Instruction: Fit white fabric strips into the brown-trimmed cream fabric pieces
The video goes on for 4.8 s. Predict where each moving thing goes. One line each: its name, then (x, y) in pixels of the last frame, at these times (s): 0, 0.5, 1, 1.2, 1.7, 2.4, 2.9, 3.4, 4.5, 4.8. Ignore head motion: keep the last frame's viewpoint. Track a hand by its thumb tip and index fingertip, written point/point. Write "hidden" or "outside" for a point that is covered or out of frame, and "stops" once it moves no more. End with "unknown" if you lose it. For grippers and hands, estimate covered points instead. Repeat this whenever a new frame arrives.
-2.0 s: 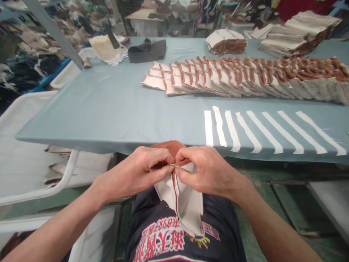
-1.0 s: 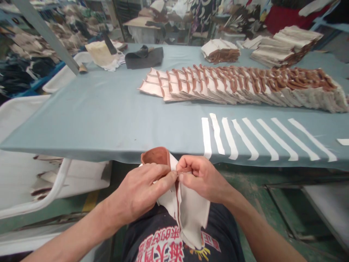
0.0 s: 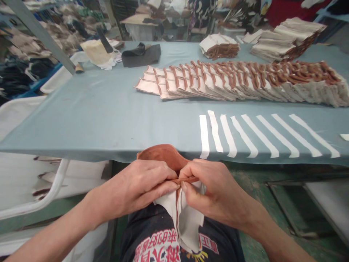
brown-trimmed cream fabric piece: (179, 199) (177, 205) (167, 213) (149, 220) (158, 222) (173, 221) (181, 208) (174, 201) (172, 213) (172, 214)
left hand: (175, 185)/(174, 189) (171, 190)/(159, 199) (165, 195)/(142, 201) (126, 209)/(105, 212) (126, 180)/(120, 187) (159, 182)/(160, 192) (179, 172)/(176, 188) (175, 171)/(176, 183) (174, 179)/(161, 188) (174, 182)/(157, 188)
right hand: (189, 182)/(186, 189) (181, 187)/(184, 197) (164, 184)/(177, 193) (162, 191)/(173, 181) (161, 193)/(174, 192) (171, 185)/(182, 190) (182, 182)/(201, 177) (179, 179)/(196, 177) (176, 176)/(186, 182) (175, 174)/(182, 181)

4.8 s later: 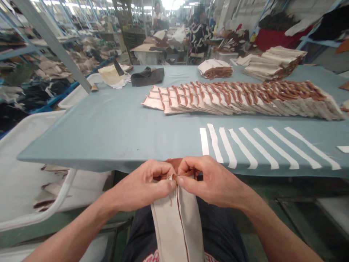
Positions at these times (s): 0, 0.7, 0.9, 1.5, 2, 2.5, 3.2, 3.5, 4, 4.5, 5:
brown-trimmed cream fabric piece: (177, 215) (173, 217) (173, 218) (170, 221) (170, 219) (169, 218) (168, 221) (168, 220) (171, 218) (171, 214) (170, 212)
left hand: (178, 186)/(163, 191) (174, 185)/(163, 191) (174, 187)/(162, 191) (167, 191)/(161, 196) (161, 184)/(160, 192) (161, 188)/(162, 194) (161, 182)/(160, 189) (161, 179)/(171, 183) (162, 183)/(166, 189) (159, 183)/(166, 187) (161, 182)/(162, 191)
right hand: (179, 180)/(185, 186) (176, 182)/(182, 186) (176, 182)/(183, 186) (172, 184)/(180, 187) (173, 184)/(175, 187) (178, 177)/(175, 188) (172, 180)/(174, 186) (172, 182)/(163, 181) (176, 186)/(180, 188) (171, 185)/(175, 187) (177, 188)/(179, 193)

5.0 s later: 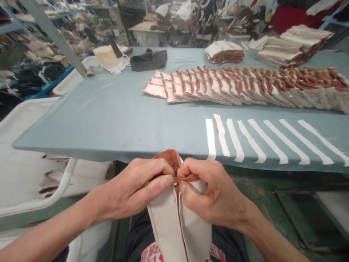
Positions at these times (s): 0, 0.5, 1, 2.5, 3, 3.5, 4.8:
brown-trimmed cream fabric piece: (178, 213) (173, 210) (184, 214) hidden hidden (163, 172) (186, 209)
white fabric strip: (211, 139) (211, 139) (211, 139) (211, 139) (211, 139) (206, 140) (202, 193)
left hand: (167, 178)/(168, 188) (169, 175)/(161, 184) (189, 179)/(178, 195) unknown
right hand: (186, 184)/(188, 191) (181, 181)/(183, 186) (192, 183)/(195, 193) (207, 126)/(208, 130) (207, 124)/(214, 125) (201, 126)/(200, 128) (195, 185)/(203, 198)

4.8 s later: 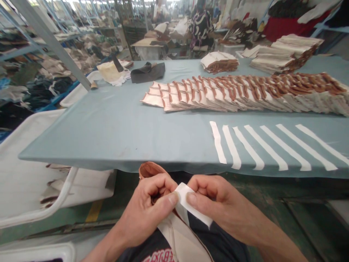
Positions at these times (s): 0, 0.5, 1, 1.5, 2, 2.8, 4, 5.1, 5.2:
brown-trimmed cream fabric piece: (173, 220) (169, 214) (166, 213) (167, 213) (167, 207) (162, 201) (153, 196) (159, 196) (159, 196)
white fabric strip: (191, 204) (184, 196) (184, 189) (187, 190) (193, 199) (184, 206) (175, 191) (178, 188) (178, 188)
left hand: (180, 195)/(173, 206) (176, 183)/(169, 203) (157, 172)/(169, 200) (164, 181)/(169, 204) (167, 194)/(172, 194) (158, 191)/(159, 200) (157, 180)/(160, 194) (163, 186)/(165, 191) (163, 186)/(166, 190)
right hand: (183, 195)/(191, 208) (178, 184)/(188, 200) (175, 184)/(177, 182) (179, 186)/(183, 196) (195, 206)/(184, 210) (173, 197)/(180, 210) (165, 183)/(169, 192) (167, 181)/(173, 191) (168, 181)/(175, 191)

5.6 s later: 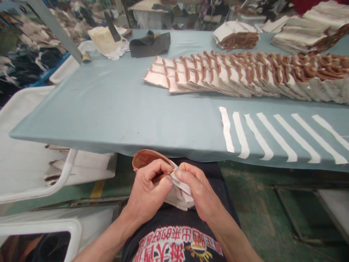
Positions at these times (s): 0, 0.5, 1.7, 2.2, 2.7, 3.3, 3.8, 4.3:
brown-trimmed cream fabric piece: (168, 182) (172, 190) (180, 201) (180, 201) (174, 192) (183, 194) (186, 196) (183, 197)
white fabric strip: (182, 185) (186, 202) (200, 221) (194, 232) (183, 222) (185, 224) (190, 231) (185, 234)
left hand: (168, 178)/(172, 183) (170, 185)/(174, 190) (180, 180)/(180, 178) (186, 192)/(185, 198) (174, 184)/(177, 187) (174, 188)/(190, 190) (172, 187)/(191, 189) (184, 186)/(169, 196)
right hand: (174, 172)/(183, 183) (177, 179)/(183, 189) unknown

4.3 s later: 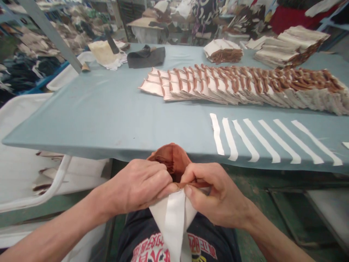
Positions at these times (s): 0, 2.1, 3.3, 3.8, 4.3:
brown-trimmed cream fabric piece: (173, 194) (156, 187) (127, 192) hidden hidden
white fabric strip: (174, 226) hidden (128, 202) hidden hidden
left hand: (174, 183)/(161, 194) (175, 242)/(147, 253) (113, 174)/(87, 201) unknown

